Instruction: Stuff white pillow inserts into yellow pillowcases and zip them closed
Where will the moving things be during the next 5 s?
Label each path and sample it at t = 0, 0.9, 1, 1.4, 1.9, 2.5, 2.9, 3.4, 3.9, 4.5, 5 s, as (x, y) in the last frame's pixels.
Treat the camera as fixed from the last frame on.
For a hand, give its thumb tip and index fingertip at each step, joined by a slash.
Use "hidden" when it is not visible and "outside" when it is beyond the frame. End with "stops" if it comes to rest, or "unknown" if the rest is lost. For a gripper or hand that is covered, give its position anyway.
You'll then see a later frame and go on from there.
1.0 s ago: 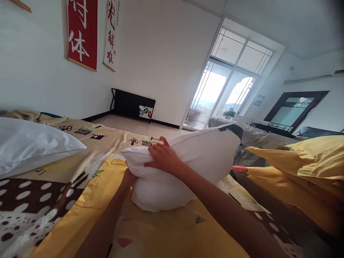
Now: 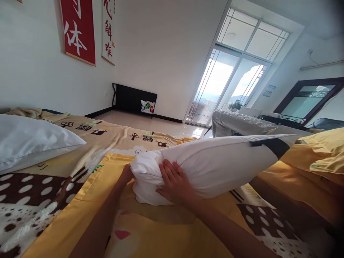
white pillow insert: (204, 168) (207, 165) (205, 165) (197, 164) (196, 164) (201, 167) (208, 169) (201, 161) (195, 158) (188, 157) (184, 158)
right hand: (157, 189)/(158, 166) (158, 184)/(154, 169) (157, 183)/(155, 166) (158, 179)/(158, 162) (160, 186)/(162, 162) (155, 199)/(159, 172) (160, 199)/(158, 174) (162, 186)/(157, 170) (159, 174)/(157, 175) (162, 169)/(158, 165) (161, 170)/(155, 161)

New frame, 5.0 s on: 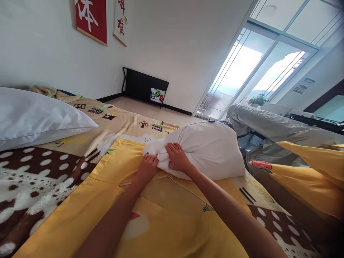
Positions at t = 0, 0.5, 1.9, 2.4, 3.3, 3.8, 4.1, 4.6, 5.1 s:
white pillow insert: (198, 152) (198, 152) (256, 173) (244, 185) (222, 208) (215, 209) (215, 210) (220, 200) (217, 206)
yellow cartoon pillowcase: (168, 206) (168, 206) (168, 206) (168, 206) (158, 219) (156, 227) (153, 233) (158, 234) (157, 239)
right hand: (172, 161)/(166, 151) (166, 160)/(163, 154) (249, 141)/(242, 143) unknown

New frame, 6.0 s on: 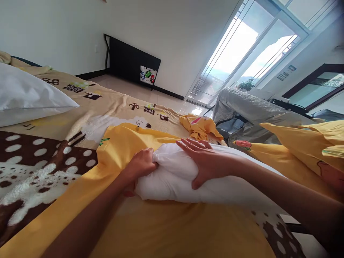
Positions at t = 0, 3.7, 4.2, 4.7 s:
white pillow insert: (202, 178) (227, 198) (230, 197) (233, 196)
yellow cartoon pillowcase: (153, 208) (139, 192) (139, 200) (135, 183)
left hand: (155, 163)/(154, 161) (141, 211)/(143, 209) (150, 229)/(144, 245) (185, 188)/(175, 195)
right hand: (192, 188)/(175, 142) (197, 177)/(177, 152) unknown

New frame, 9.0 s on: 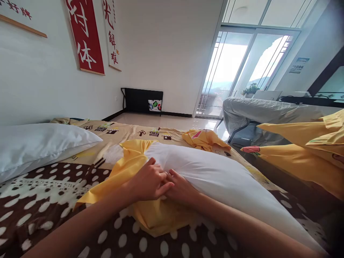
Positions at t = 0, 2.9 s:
white pillow insert: (218, 186) (191, 163)
yellow cartoon pillowcase: (137, 186) (140, 162)
left hand: (171, 185)/(159, 186) (122, 146)/(124, 142)
right hand: (166, 190)/(158, 185) (154, 148)/(151, 148)

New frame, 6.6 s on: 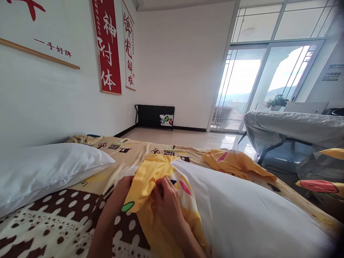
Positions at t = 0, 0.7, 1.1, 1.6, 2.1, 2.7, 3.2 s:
yellow cartoon pillowcase: (159, 201) (159, 197) (165, 200) (166, 200) (163, 200) stops
left hand: (145, 186)/(144, 191) (129, 173)/(126, 174) unknown
right hand: (156, 188)/(156, 191) (167, 183)/(167, 190) (168, 188)/(162, 188) (159, 193)/(159, 197) (165, 183)/(163, 187) (159, 187)/(155, 191) (179, 180)/(179, 177)

